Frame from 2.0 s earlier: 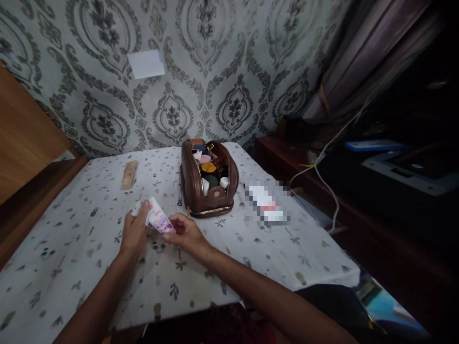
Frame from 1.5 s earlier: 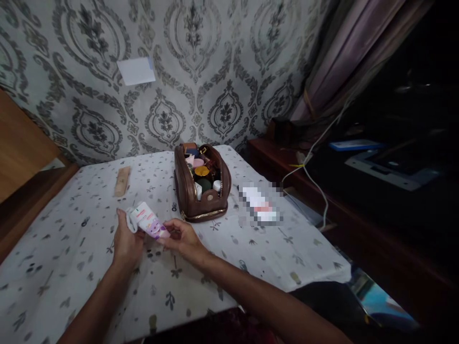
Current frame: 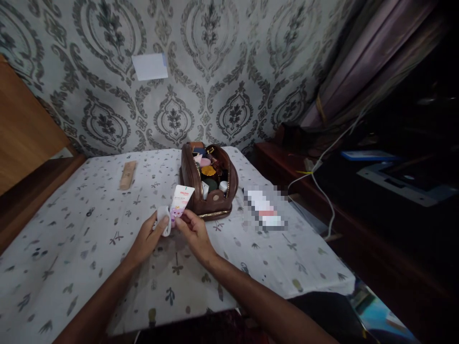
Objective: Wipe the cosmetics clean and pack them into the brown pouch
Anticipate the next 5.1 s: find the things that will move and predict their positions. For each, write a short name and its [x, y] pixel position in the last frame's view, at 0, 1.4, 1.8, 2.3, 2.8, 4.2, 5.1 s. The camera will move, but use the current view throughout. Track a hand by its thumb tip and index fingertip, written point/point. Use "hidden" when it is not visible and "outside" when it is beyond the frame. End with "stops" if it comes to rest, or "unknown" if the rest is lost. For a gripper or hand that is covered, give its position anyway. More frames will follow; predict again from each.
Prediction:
white and pink cosmetic tube: [179, 204] [194, 209] [237, 179] [225, 168] [211, 176] [207, 177] [207, 179]
crumpled white wipe: [164, 220] [169, 234] [172, 231] [167, 235] [171, 235] [180, 233] [176, 227]
left hand: [171, 218]/[172, 216] [173, 236]/[175, 227] [176, 237]/[174, 224] [170, 237]/[169, 231] [173, 239]/[171, 232] [182, 237]/[184, 227] [185, 228]/[181, 232]
right hand: [174, 218]/[171, 214] [193, 220]/[193, 223] [245, 187]/[242, 176] [238, 166]/[227, 164] [217, 172]/[214, 178] [214, 178]/[201, 169] [223, 181]/[201, 171]

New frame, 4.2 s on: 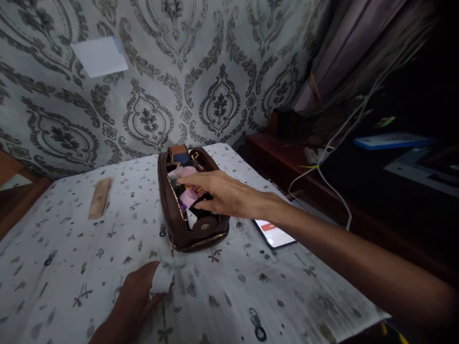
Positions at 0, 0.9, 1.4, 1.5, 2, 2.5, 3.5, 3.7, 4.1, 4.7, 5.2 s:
beige cosmetic tube: [100, 198] [100, 198] [100, 198] [100, 198] [110, 213] [131, 260] [139, 257] [141, 258] [142, 259] [126, 265] [137, 260]
crumpled white wipe: [162, 279] [154, 277] [88, 207] [92, 203] [98, 223] [128, 283] [112, 238] [118, 241] [128, 251] [151, 273] hidden
left hand: [164, 289]/[168, 267] [165, 280]/[163, 279] [95, 210]/[89, 213] [101, 206]/[92, 209] [107, 228]/[99, 231] [133, 304]/[123, 271] [116, 242]/[118, 232] [120, 237]/[124, 236] [123, 235]/[124, 243] [161, 287]/[161, 269] [116, 238]/[120, 238]
right hand: [197, 202]/[177, 192] [209, 203]/[177, 195] [202, 238]/[177, 238] [190, 273]/[165, 277] [143, 271]/[134, 259] [146, 280]/[135, 267] [149, 284]/[146, 246] [151, 289]/[151, 255] [155, 285]/[155, 271] [159, 280]/[157, 278] [155, 279]/[154, 273]

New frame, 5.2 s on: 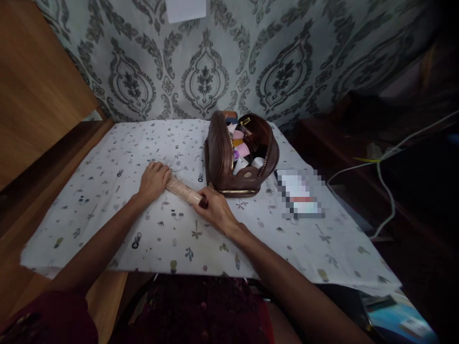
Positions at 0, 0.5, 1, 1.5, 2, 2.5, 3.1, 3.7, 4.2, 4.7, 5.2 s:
beige cosmetic tube: [182, 190] [184, 192] [182, 190] [177, 194] [167, 192] [174, 194] [170, 192] [174, 194] [175, 195] [182, 197] [173, 197]
left hand: [170, 170]/[169, 174] [180, 182]/[178, 186] [170, 175]/[170, 179] [161, 171]/[159, 179] [203, 200]/[198, 198] [165, 174]/[163, 181] [197, 197]/[205, 194] [161, 178]/[165, 182] [169, 175]/[169, 177] [183, 188]/[182, 190] [155, 173]/[152, 184]
right hand: [196, 204]/[196, 200] [196, 202]/[195, 198] [193, 201]/[192, 195] [187, 204]/[190, 199] [196, 204]/[195, 203] [193, 206]/[192, 198] [198, 205]/[193, 198] [194, 206]/[192, 198] [191, 205]/[190, 194] [188, 205]/[193, 202] [187, 204]/[190, 203]

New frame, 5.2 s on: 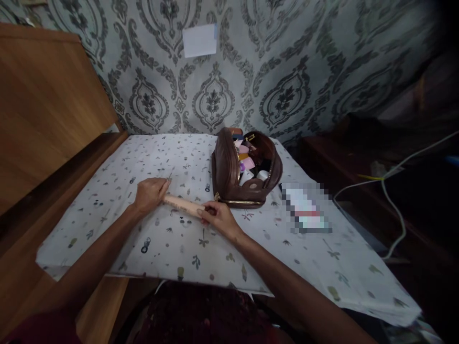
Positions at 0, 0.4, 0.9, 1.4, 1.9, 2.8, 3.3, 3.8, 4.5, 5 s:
beige cosmetic tube: [183, 204] [186, 205] [186, 206] [182, 202] [178, 198] [184, 201] [189, 204] [184, 193] [184, 176] [185, 215]
crumpled white wipe: hidden hidden hidden hidden [184, 203] [182, 206] [180, 207] [163, 183] [183, 202] hidden
left hand: [167, 181]/[162, 192] [186, 191]/[180, 195] [181, 195]/[180, 199] [163, 176]/[163, 178] [203, 214]/[213, 202] [168, 182]/[169, 183] [184, 192]/[184, 196] [151, 164]/[161, 173] [195, 195]/[188, 192] [171, 211]/[172, 206]
right hand: [195, 211]/[198, 211] [199, 217]/[198, 208] [198, 217]/[198, 210] [199, 214]/[196, 206] [202, 215]/[200, 214] [199, 217]/[196, 205] [195, 211]/[198, 211] [200, 205]/[201, 206] [196, 212]/[195, 196] [194, 212]/[194, 205]

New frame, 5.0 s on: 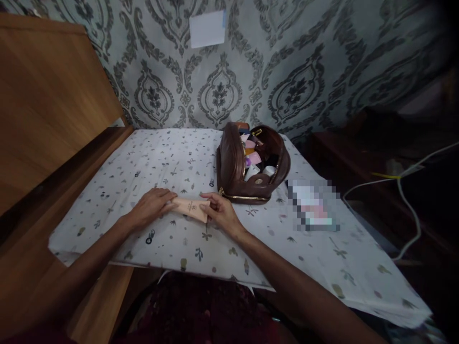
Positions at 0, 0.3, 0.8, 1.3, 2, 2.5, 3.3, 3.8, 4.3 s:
beige cosmetic tube: [189, 208] [171, 207] [181, 212] [180, 215] [169, 217] [174, 218] [180, 214] [184, 208] [186, 210]
crumpled white wipe: hidden hidden hidden [176, 195] [187, 221] [191, 218] [155, 215] [155, 207] [162, 209]
left hand: [176, 204]/[176, 199] [212, 211]/[210, 201] [166, 197]/[168, 202] [177, 196]/[178, 195] [187, 232]/[190, 211] [194, 224]/[187, 215] [160, 221]/[165, 206] [149, 206]/[158, 198] [164, 211]/[167, 205]
right hand: [198, 206]/[198, 199] [206, 213]/[200, 192] [195, 218]/[191, 207] [192, 221]/[188, 219] [193, 221]/[197, 216] [193, 232]/[198, 219] [195, 218]/[200, 213] [202, 201]/[204, 206] [199, 207]/[203, 209]

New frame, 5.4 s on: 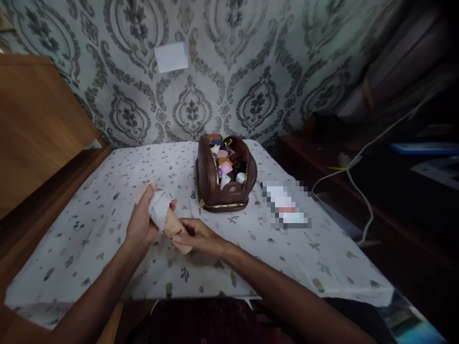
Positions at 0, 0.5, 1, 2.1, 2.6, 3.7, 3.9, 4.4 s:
beige cosmetic tube: [169, 222] [166, 217] [227, 170] [229, 151] stops
crumpled white wipe: [159, 207] [147, 192] [185, 167] hidden hidden hidden hidden hidden
left hand: [154, 183]/[160, 192] [141, 175]/[153, 181] [182, 150]/[189, 149] [204, 171]/[225, 166] [202, 172]/[224, 166] [203, 173]/[227, 166] stops
right hand: [172, 239]/[170, 235] [183, 234]/[167, 229] [242, 193]/[227, 185] [230, 160]/[233, 156] [230, 166]/[233, 169] [244, 166]/[231, 159] [229, 168]/[233, 161] [237, 169]/[230, 158]

